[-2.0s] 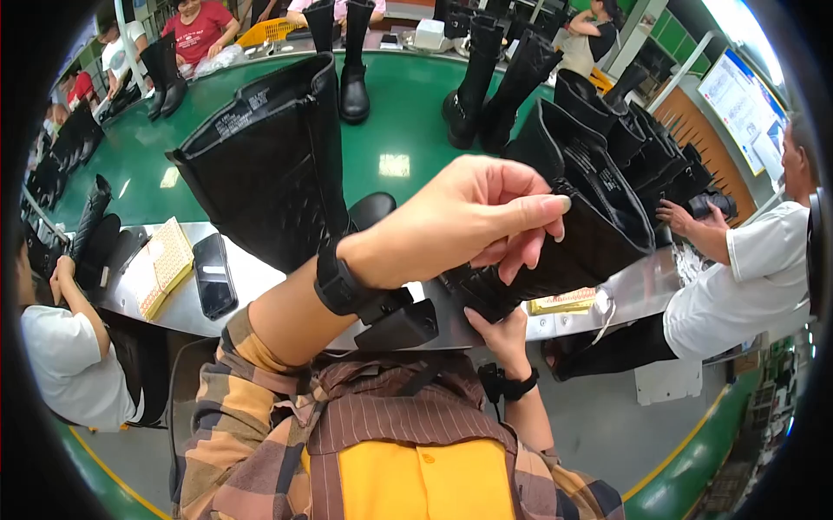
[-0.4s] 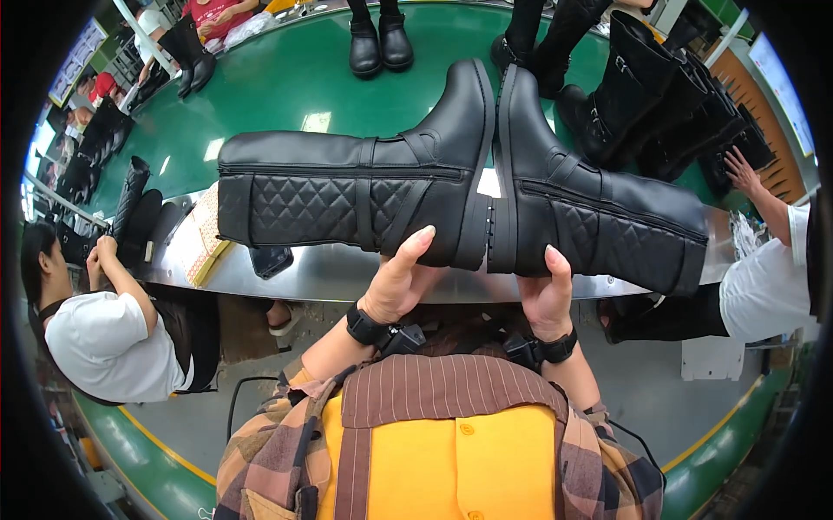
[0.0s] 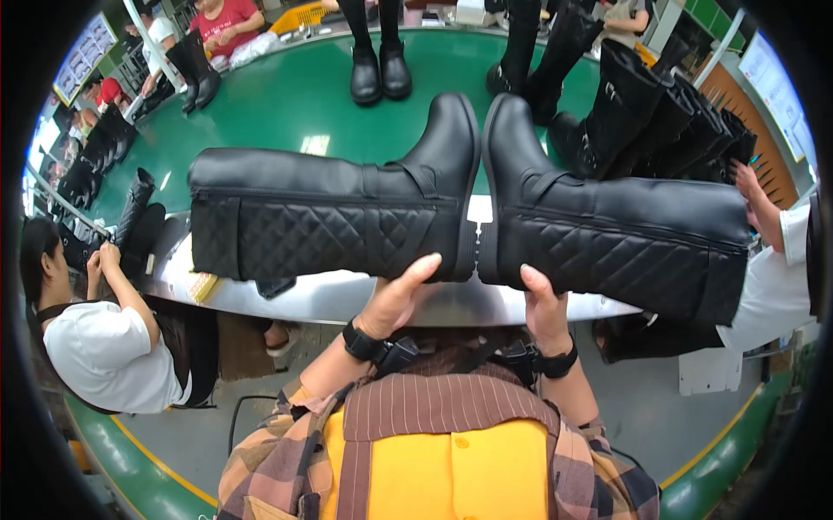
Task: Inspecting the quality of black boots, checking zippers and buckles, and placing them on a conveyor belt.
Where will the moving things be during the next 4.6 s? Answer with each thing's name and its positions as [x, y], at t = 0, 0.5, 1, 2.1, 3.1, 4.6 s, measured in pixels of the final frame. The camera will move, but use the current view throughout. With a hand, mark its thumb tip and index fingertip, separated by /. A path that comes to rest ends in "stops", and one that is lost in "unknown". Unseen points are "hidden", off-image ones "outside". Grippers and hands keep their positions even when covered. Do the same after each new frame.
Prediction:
tall black quilted boot: [345, 214] [303, 174] [554, 276] [389, 88] [400, 79] [408, 29]
tall black quilted boot: [605, 227] [352, 249] [518, 148] [493, 87] [512, 89] hidden
left hand: [435, 260]/[446, 235] [453, 318]/[458, 276] [411, 180]/[444, 180] [368, 169]/[406, 161] [384, 178]/[430, 173] [398, 208]/[403, 206]
right hand: [525, 270]/[526, 243] [494, 204]/[499, 171] [539, 199]/[513, 191] [544, 189]/[515, 181] [522, 214]/[504, 192] [412, 77]/[439, 50]

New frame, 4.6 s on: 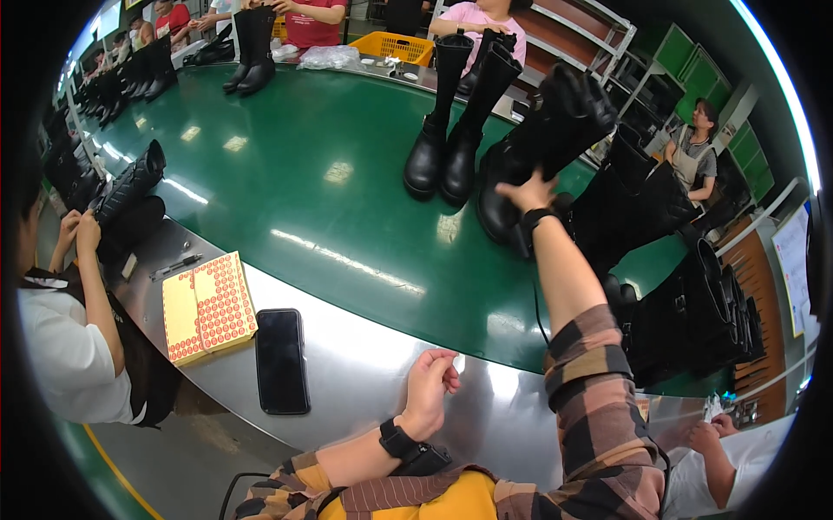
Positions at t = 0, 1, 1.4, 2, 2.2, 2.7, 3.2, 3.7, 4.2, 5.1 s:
tall black quilted boot: [536, 149] [560, 157] stops
tall black quilted boot: [609, 188] [609, 188] [609, 188] [609, 188] [594, 206] [627, 211] [568, 416] [398, 352] [433, 333] [555, 460]
tall black quilted boot: [638, 221] [638, 221] [638, 221] [638, 221] [620, 212] [628, 246] [669, 360] [605, 359] [644, 409] [678, 473]
left hand: [448, 358]/[452, 357] [464, 376]/[470, 375] [466, 373]/[472, 372] [476, 373]/[479, 374] [474, 372]/[478, 374] [466, 351]/[469, 346] [526, 475]/[523, 434] [450, 453]/[446, 441] [456, 434]/[456, 411] [595, 432]/[629, 402]
right hand: [499, 190]/[535, 169] [467, 231]/[477, 203] [620, 183]/[641, 169] [635, 155]/[651, 144] [621, 161]/[646, 164] [703, 156]/[720, 181] outside/[720, 491] [545, 437]/[552, 421] [595, 458]/[598, 445] [620, 426]/[625, 401]

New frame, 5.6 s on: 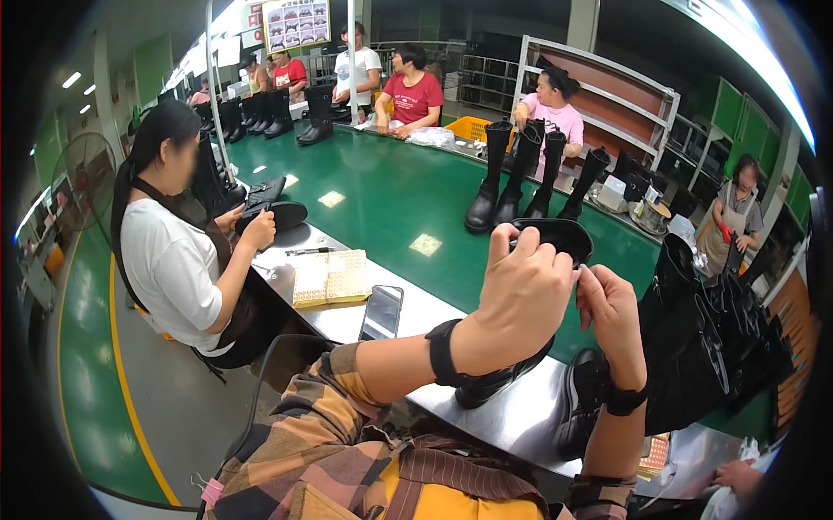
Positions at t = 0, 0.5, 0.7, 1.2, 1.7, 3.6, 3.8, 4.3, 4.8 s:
tall black quilted boot: [547, 279] [552, 303] [560, 298] [521, 329] [532, 305] [513, 296] [515, 290] [531, 292] [532, 305]
left hand: [569, 271]/[562, 267] [569, 258]/[556, 261] [576, 300]/[563, 293] [425, 397]/[447, 397] [483, 350]/[485, 338] [497, 381]/[488, 345] [504, 363]/[490, 311] [531, 273]/[498, 263] [526, 289]/[492, 279]
right hand: [581, 271]/[577, 296] [517, 388]/[521, 395] [556, 366]/[570, 345] [567, 322]/[553, 327] [571, 314]/[546, 322] [566, 292]/[565, 292] [556, 282]/[562, 280] [555, 291]/[553, 308] [572, 287]/[555, 305]

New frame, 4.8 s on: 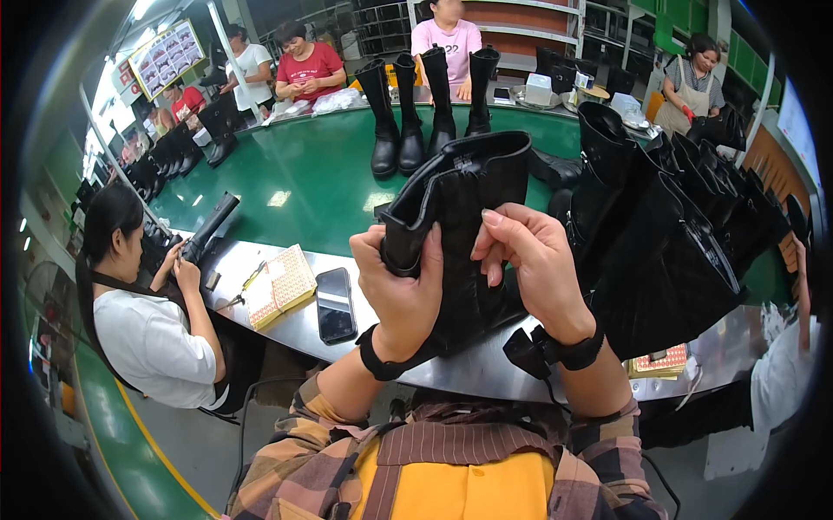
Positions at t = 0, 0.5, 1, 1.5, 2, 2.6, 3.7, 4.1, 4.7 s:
tall black quilted boot: [458, 247] [467, 251] [478, 273] [469, 261] [439, 248] [431, 250] [439, 256] [471, 239] [388, 342]
tall black quilted boot: [657, 279] [657, 279] [657, 279] [657, 279] [654, 312] [639, 306] [574, 264] [579, 264] [468, 371]
left hand: [441, 234]/[394, 238] [450, 206]/[431, 214] [471, 247]/[455, 251] [419, 242]/[396, 224] [640, 253]/[639, 228] [418, 277]/[422, 270] [475, 373]/[460, 331] [451, 317]/[460, 314] [451, 331]/[475, 320]
right hand: [491, 214]/[480, 242] [482, 246]/[475, 263] [525, 209]/[509, 254] [728, 294]/[758, 255] [692, 279]/[711, 271] [699, 280]/[718, 273] [515, 382]/[543, 341] [544, 328]/[541, 322] [564, 320]/[554, 279]

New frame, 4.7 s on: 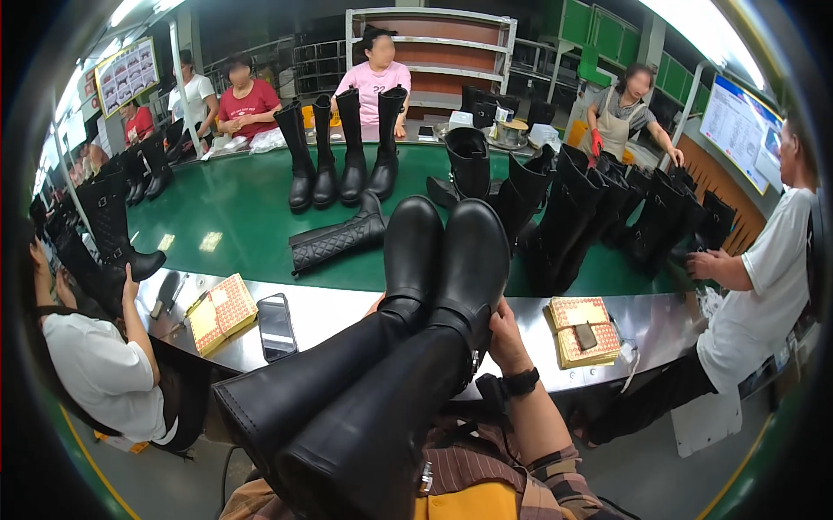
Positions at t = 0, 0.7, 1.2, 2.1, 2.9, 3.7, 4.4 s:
tall black quilted boot: [332, 357] [255, 247] [397, 256] [402, 231] [442, 273] [481, 246] [502, 280]
tall black quilted boot: [410, 377] [418, 262] [495, 254] [485, 225] [515, 237] [524, 278] hidden
left hand: [389, 341]/[410, 330] [372, 331]/[402, 322] [356, 322]/[396, 312] [359, 322]/[388, 312] [379, 333]/[407, 327] [383, 299]/[397, 279] [465, 321]/[441, 267]
right hand: [490, 315]/[478, 285] [504, 318]/[472, 315] [526, 338]/[495, 321] [516, 334]/[491, 318] [467, 367]/[500, 314] [503, 309]/[513, 288] [582, 307]/[648, 249]

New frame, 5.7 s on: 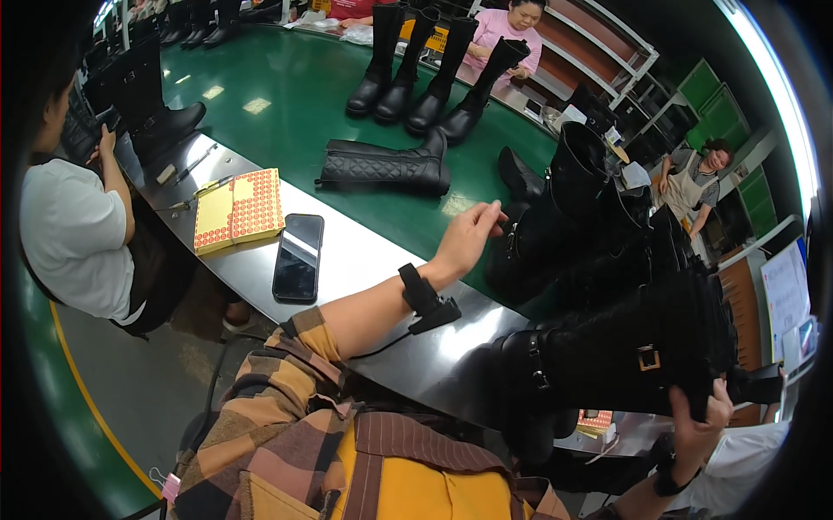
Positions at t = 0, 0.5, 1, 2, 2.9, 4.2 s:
tall black quilted boot: [625, 296] [611, 313] [604, 319] [680, 331] [682, 326] [677, 333]
tall black quilted boot: [612, 357] [601, 363] [596, 358] [598, 359] [594, 357] [600, 353]
tall black quilted boot: [521, 178] [506, 181] [500, 179] [463, 174] stops
tall black quilted boot: [388, 166] [388, 166] [388, 166] [388, 166] [435, 127] [380, 100]
left hand: [497, 206]/[507, 220] [531, 187]/[523, 177] [527, 180]/[516, 158] [443, 230]/[422, 211] [427, 158]/[415, 149] [442, 182]/[414, 162]
right hand: [674, 388]/[683, 387] [651, 407]/[660, 393] [659, 392]/[666, 384] [648, 388]/[661, 383] [651, 390]/[660, 385] [643, 384]/[658, 379]

